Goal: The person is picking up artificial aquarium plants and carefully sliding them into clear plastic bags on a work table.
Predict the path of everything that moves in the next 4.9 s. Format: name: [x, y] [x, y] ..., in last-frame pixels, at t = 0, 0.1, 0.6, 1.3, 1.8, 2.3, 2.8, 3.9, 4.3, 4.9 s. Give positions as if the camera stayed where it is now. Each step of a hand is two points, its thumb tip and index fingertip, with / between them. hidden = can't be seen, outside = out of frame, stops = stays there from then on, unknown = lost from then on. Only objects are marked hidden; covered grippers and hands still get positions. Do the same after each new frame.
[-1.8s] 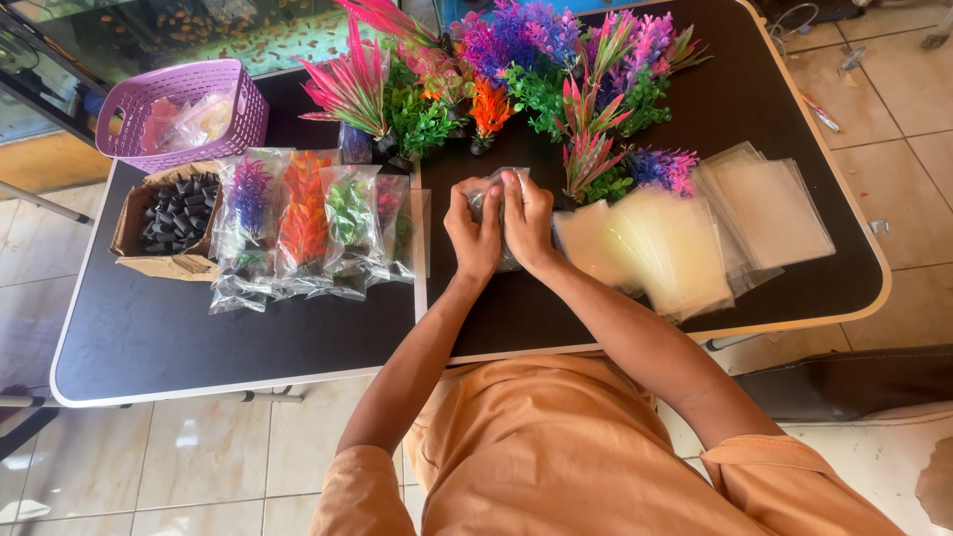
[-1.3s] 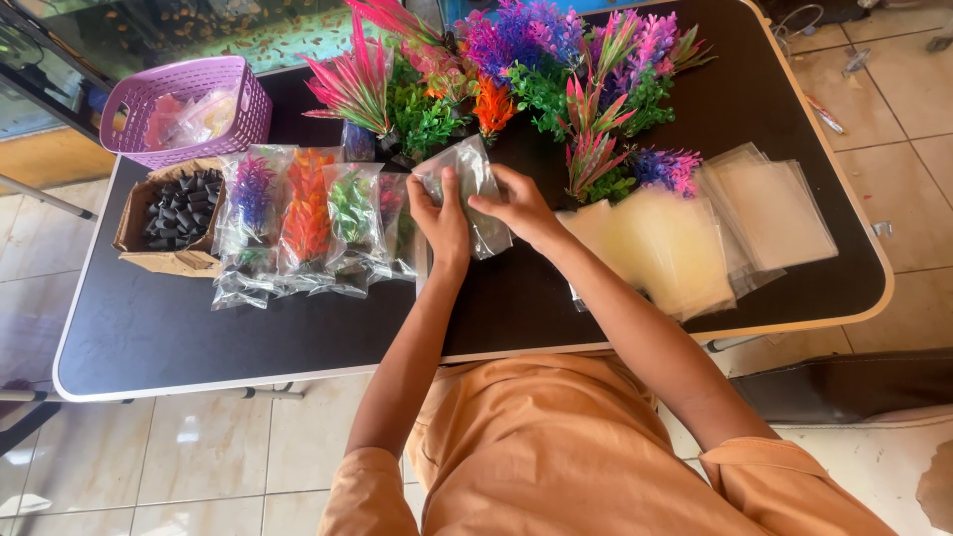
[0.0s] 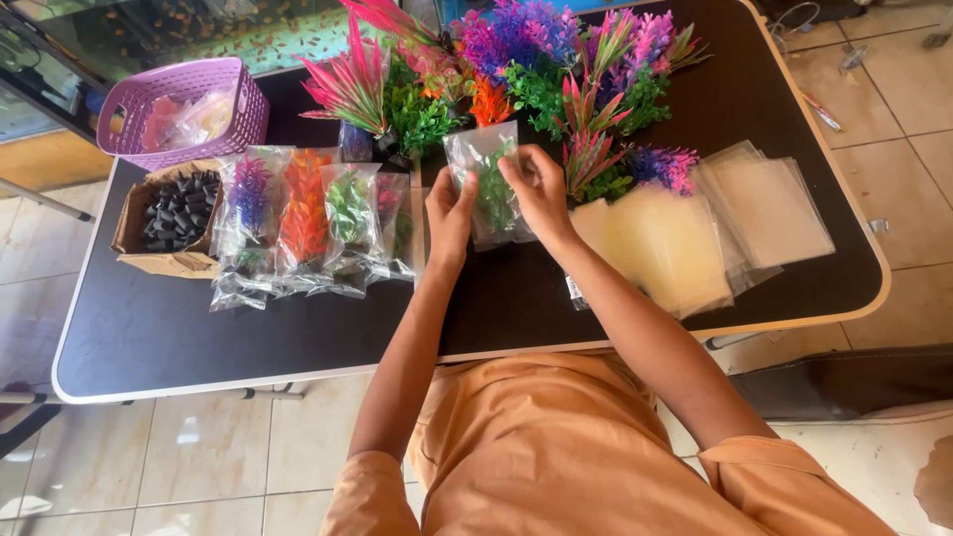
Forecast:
clear plastic bag with green artificial plant: [490, 188] [489, 196] [488, 213] [488, 219] [489, 219] [488, 212] [491, 218] [491, 203] [491, 208] [482, 206]
left hand: [475, 171]/[475, 158] [471, 170]/[465, 158] [480, 187]/[464, 152] [488, 201]/[475, 175] [488, 199]/[475, 176] [479, 188]/[460, 158] [459, 185]/[442, 153] [457, 167]/[466, 174] [460, 166]/[459, 150] [459, 178]/[460, 170]
right hand: [502, 160]/[503, 159] [497, 165]/[501, 160] [496, 180]/[485, 152] [490, 207]/[480, 175] [492, 206]/[481, 175] [503, 183]/[488, 143] [505, 178]/[511, 132] [509, 146]/[508, 157] [501, 155]/[497, 150] [503, 161]/[502, 152]

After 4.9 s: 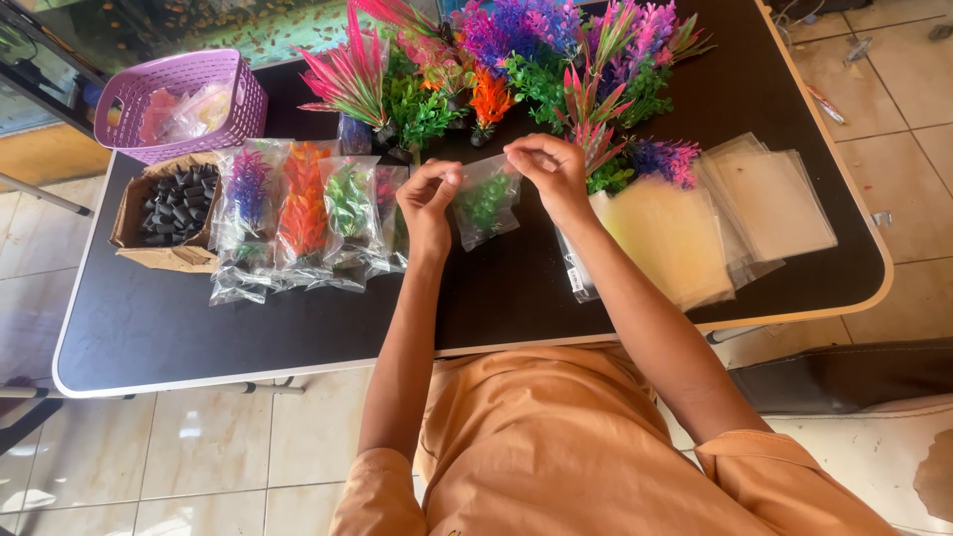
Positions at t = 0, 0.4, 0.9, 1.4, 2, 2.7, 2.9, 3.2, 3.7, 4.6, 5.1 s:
clear plastic bag with green artificial plant: [484, 201] [489, 202] [505, 263] [523, 279] [509, 288] stops
left hand: [461, 173]/[462, 165] [456, 171]/[458, 168] [440, 235]/[451, 242] [457, 246]/[469, 249] [472, 235]/[472, 232] [513, 290]/[511, 252] [513, 290]/[512, 252] [513, 289]/[512, 253] [513, 286]/[513, 255] [489, 241]/[482, 230] [484, 247]/[490, 242]
right hand: [505, 155]/[504, 146] [508, 152]/[507, 153] [504, 206]/[504, 206] [548, 241]/[546, 239] [531, 223]/[528, 216] [512, 300]/[512, 253] [512, 301]/[513, 254] [511, 299]/[512, 254] [511, 298]/[513, 255] [511, 298]/[511, 252] [529, 278]/[549, 222]

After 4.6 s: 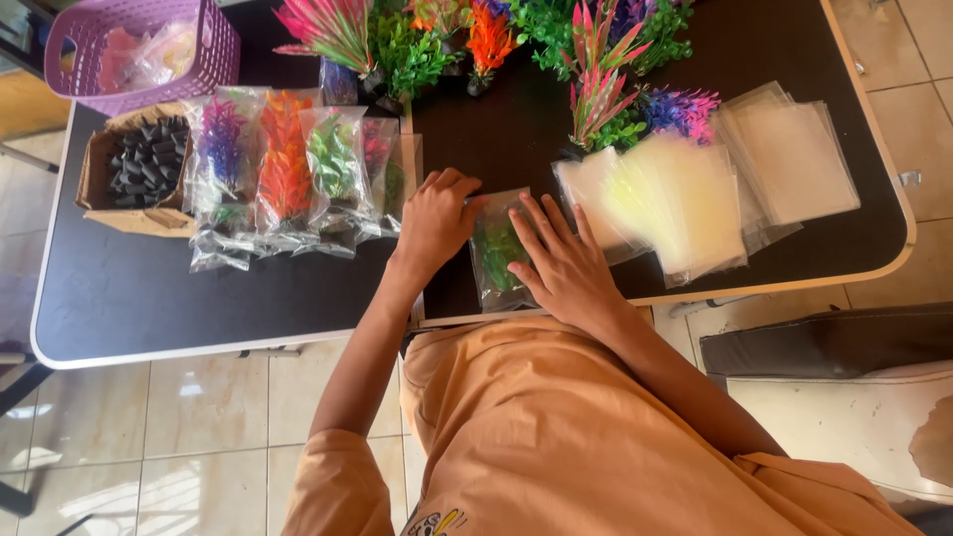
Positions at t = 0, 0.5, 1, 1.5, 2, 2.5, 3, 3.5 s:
clear plastic bag with green artificial plant: [502, 250] [504, 249] [499, 241] [420, 193] [261, 144] stops
left hand: [486, 201]/[479, 189] [481, 208]/[487, 203] [503, 268]/[494, 217] [421, 226]/[405, 230] [261, 154]/[226, 136] [299, 127]/[271, 96] [312, 136]/[280, 104] [312, 124]/[276, 84]
right hand: [509, 263]/[510, 214] [530, 243]/[552, 181] [532, 215]/[528, 206] [534, 229]/[522, 206] [508, 282]/[499, 267] stops

